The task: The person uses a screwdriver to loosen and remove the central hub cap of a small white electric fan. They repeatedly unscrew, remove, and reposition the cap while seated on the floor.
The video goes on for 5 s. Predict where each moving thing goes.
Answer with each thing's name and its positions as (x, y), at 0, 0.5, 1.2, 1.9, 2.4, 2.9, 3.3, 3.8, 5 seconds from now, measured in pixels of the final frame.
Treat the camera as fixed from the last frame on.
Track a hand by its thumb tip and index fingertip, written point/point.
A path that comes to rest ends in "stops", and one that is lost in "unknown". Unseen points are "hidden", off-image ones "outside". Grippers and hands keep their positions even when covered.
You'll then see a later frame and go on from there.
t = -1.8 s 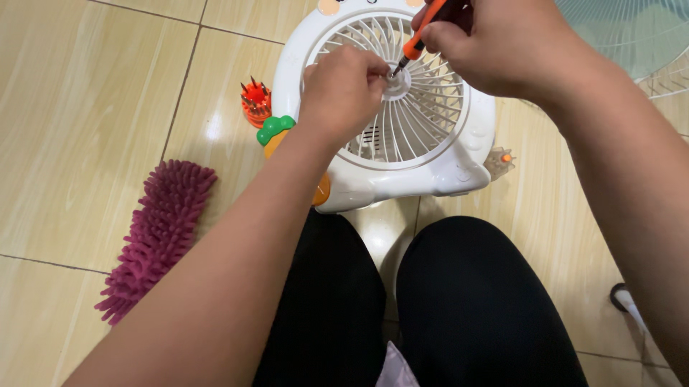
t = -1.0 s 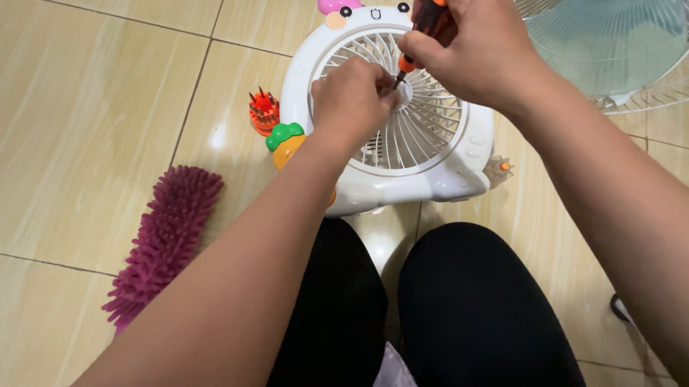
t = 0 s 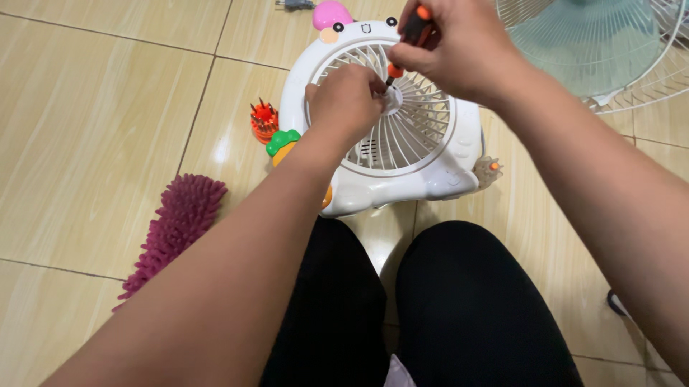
orange and black screwdriver: (407, 47) (407, 45) (397, 45) (411, 46) (399, 47) (407, 48) (408, 51) (424, 45) (450, 45)
left hand: (381, 104)/(382, 93) (388, 106)/(385, 92) (382, 95)/(380, 88) (384, 97)/(378, 94) (385, 98)/(374, 80) (386, 101)/(380, 96) (384, 102)/(379, 92) (385, 103)/(381, 96) (375, 93)/(371, 90)
right hand: (391, 50)/(404, 37) (383, 31)/(422, 43) (399, 44)/(397, 22) (405, 37)/(411, 21) (394, 51)/(402, 33) (393, 30)/(428, 33) (406, 56)/(409, 24) (428, 40)/(441, 24) (465, 26)/(461, 36)

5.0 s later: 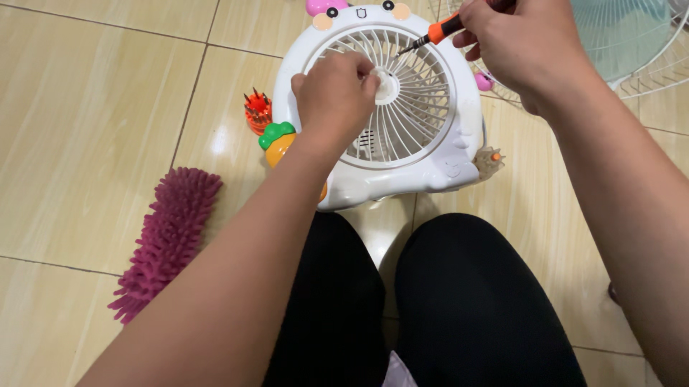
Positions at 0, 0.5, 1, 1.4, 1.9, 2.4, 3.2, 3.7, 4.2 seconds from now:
orange and black screwdriver: (452, 25) (439, 42) (449, 38) (442, 39) (417, 39) (400, 45) (398, 46) (399, 38) (405, 34)
small translucent white hub cap: (377, 77) (362, 68) (370, 74) (382, 83) (381, 81) (384, 83) (384, 80) stops
left hand: (371, 78)/(367, 75) (361, 74)/(352, 64) (368, 80)/(362, 73) (376, 91)/(373, 82) (378, 87)/(369, 79) (385, 89)/(370, 78) (382, 83)/(374, 78) stops
right hand: (469, 3)/(464, 14) (450, 28)/(463, 19) (459, 23)/(468, 25) (450, 22)/(454, 30) (420, 12)/(414, 26) (407, 26)/(420, 50) (407, 44)/(405, 45) (405, 35)/(408, 28) (400, 30)/(416, 4)

